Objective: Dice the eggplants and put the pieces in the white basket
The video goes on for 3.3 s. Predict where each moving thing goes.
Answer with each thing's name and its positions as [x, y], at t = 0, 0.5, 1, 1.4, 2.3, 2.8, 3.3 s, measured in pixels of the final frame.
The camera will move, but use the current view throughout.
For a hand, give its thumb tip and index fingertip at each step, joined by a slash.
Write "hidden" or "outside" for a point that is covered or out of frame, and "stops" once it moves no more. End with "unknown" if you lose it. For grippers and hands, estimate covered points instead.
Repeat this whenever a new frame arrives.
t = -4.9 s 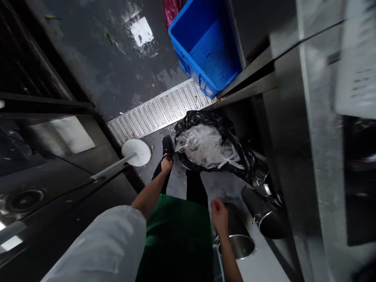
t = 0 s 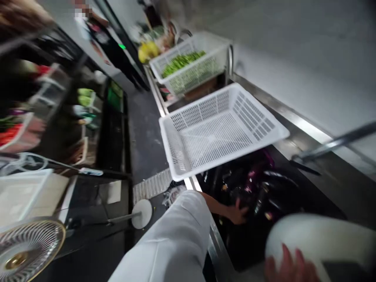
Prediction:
right hand: [266, 251]/[279, 240] [266, 247]/[278, 237] [269, 251]/[278, 238] [269, 251]/[277, 240] [268, 251]/[277, 239] [269, 253]/[278, 239] [272, 264]/[277, 250]

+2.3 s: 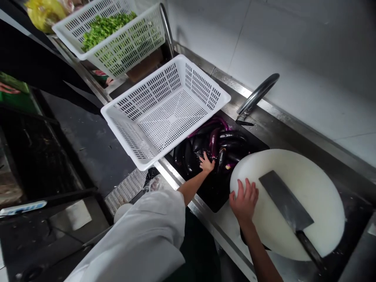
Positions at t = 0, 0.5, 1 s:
left hand: [213, 162]/[203, 152] [214, 168]/[202, 152] [213, 199]/[204, 170]

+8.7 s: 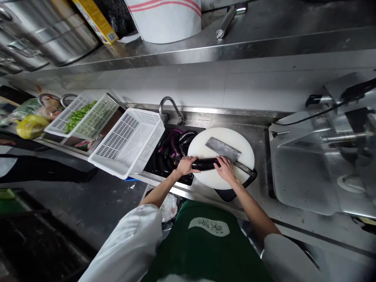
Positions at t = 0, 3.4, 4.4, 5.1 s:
large dark purple eggplant: [205, 164] [210, 168] [195, 178] [164, 198]
left hand: [201, 171]/[198, 158] [215, 174]/[209, 165] [203, 164]/[208, 162] [166, 186]/[175, 181]
right hand: [216, 164]/[216, 157] [208, 161]/[209, 160] [213, 157]/[212, 152] [175, 164]/[178, 172]

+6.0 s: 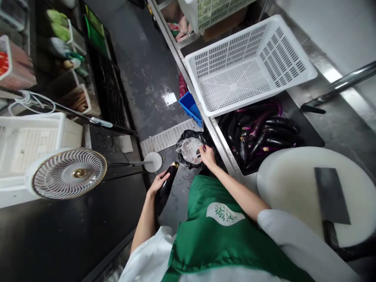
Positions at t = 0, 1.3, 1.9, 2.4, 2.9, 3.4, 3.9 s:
steel cleaver with black handle: [331, 200] [332, 203] [318, 200] [320, 182] [372, 240] [333, 238] [332, 238]
large dark purple eggplant: [166, 186] [288, 178] [287, 177] [288, 177] [304, 167] [309, 177] [309, 177]
eggplant stem end piece: hidden hidden hidden hidden [323, 192] [296, 198] [202, 151]
left hand: [170, 173]/[170, 171] [309, 193]/[306, 185] [312, 192]/[307, 186] [305, 193]/[308, 186] [326, 181]/[335, 165] [287, 201]/[291, 202] [209, 152]/[209, 150]
right hand: [198, 147]/[197, 150] [322, 234]/[316, 229] [308, 229]/[298, 225] [312, 207]/[304, 208] [349, 264]/[332, 258] [317, 256]/[306, 254] [312, 254]/[313, 262]

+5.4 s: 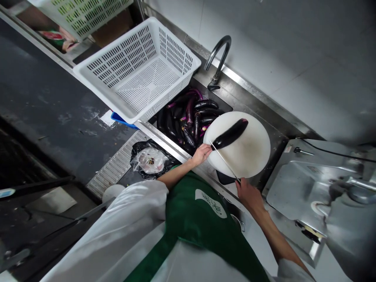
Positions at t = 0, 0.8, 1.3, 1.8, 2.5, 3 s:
steel cleaver with black handle: [226, 163] [251, 162] [252, 161] [249, 159] [248, 153] [245, 151]
large dark purple eggplant: [230, 135] [232, 134] [232, 134] [232, 134] [237, 148] [234, 148]
small eggplant tip piece: hidden [213, 151] [147, 160] hidden hidden hidden
left hand: [213, 151]/[214, 152] [214, 155]/[214, 153] [150, 160]/[148, 159] [231, 143]/[231, 127] [236, 147]/[238, 145] [233, 147]/[235, 147]
right hand: [235, 182]/[239, 183] [251, 188]/[253, 189] [247, 183]/[250, 187] [248, 176]/[247, 176] [247, 173]/[246, 176] [246, 171]/[244, 174]

